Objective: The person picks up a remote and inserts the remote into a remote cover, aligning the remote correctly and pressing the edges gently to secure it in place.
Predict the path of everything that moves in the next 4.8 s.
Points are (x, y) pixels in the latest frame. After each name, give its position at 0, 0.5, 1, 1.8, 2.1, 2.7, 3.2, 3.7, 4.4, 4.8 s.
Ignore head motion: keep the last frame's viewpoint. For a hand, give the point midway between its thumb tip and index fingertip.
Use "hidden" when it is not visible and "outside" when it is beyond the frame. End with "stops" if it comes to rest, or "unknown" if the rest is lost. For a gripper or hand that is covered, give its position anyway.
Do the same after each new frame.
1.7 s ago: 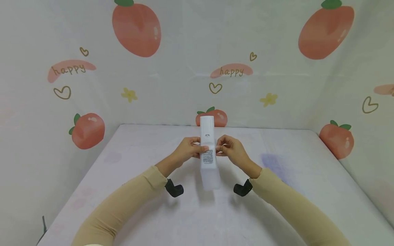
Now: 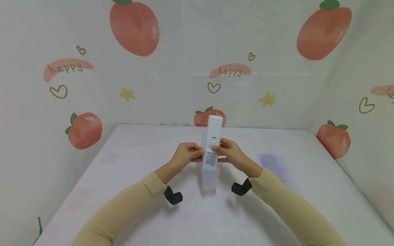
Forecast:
right hand: (210, 146) (211, 150) (211, 154) (210, 152) (209, 153) (213, 151) (213, 154) (213, 154) (214, 150) (210, 148)

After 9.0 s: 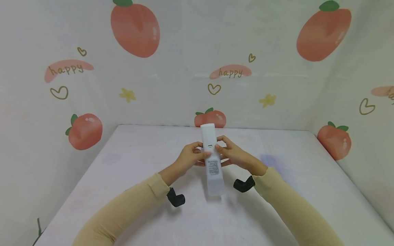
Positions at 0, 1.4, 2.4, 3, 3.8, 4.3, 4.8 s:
right hand: (212, 145) (213, 153) (215, 146) (211, 150) (212, 148) (210, 152) (213, 155)

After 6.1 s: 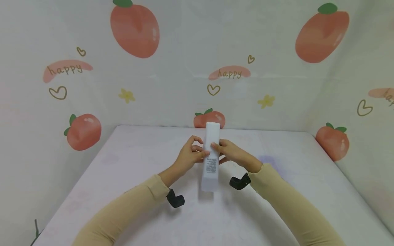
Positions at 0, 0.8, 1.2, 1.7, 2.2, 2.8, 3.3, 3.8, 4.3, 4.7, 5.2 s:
white remote in translucent cover: (211, 156) (209, 155) (208, 159) (206, 158) (206, 156) (205, 157) (208, 161) (211, 157) (212, 159) (212, 163) (214, 164)
left hand: (204, 148) (203, 144) (204, 149) (205, 148) (205, 146) (203, 148) (205, 151) (202, 154) (203, 155) stops
right hand: (208, 147) (214, 146) (213, 157) (213, 154) (213, 147) (211, 148) (209, 151) (211, 148) (209, 149) (209, 153) (210, 155)

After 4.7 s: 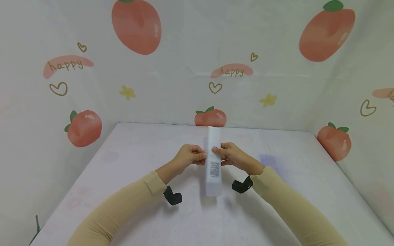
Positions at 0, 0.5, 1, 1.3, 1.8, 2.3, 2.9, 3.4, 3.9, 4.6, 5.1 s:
white remote in translucent cover: (214, 161) (216, 162) (215, 161) (212, 160) (213, 160) (212, 158) (209, 155) (207, 158) (208, 155) (209, 159) (206, 156)
left hand: (204, 157) (207, 155) (206, 150) (204, 150) (204, 146) (209, 148) (205, 145) (207, 146) (208, 143) (208, 147) (205, 146)
right hand: (210, 152) (211, 153) (211, 152) (209, 151) (209, 151) (209, 148) (216, 152) (214, 154) (216, 146) (215, 144) (212, 146)

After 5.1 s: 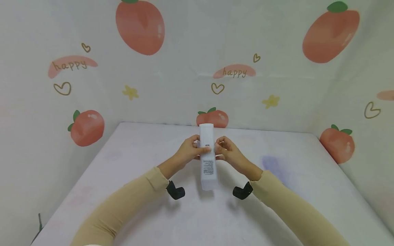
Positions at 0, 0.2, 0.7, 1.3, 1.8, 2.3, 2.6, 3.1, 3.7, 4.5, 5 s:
white remote in translucent cover: (208, 156) (209, 159) (216, 157) (216, 159) (216, 158) (214, 159) (215, 157) (215, 160) (216, 158) (211, 162) (211, 158)
left hand: (207, 147) (209, 149) (207, 152) (208, 155) (206, 151) (205, 149) (205, 145) (208, 145) (210, 148) stops
right hand: (213, 146) (212, 148) (218, 146) (213, 147) (211, 146) (210, 148) (211, 146) (212, 149) (214, 147) (217, 158) (217, 153)

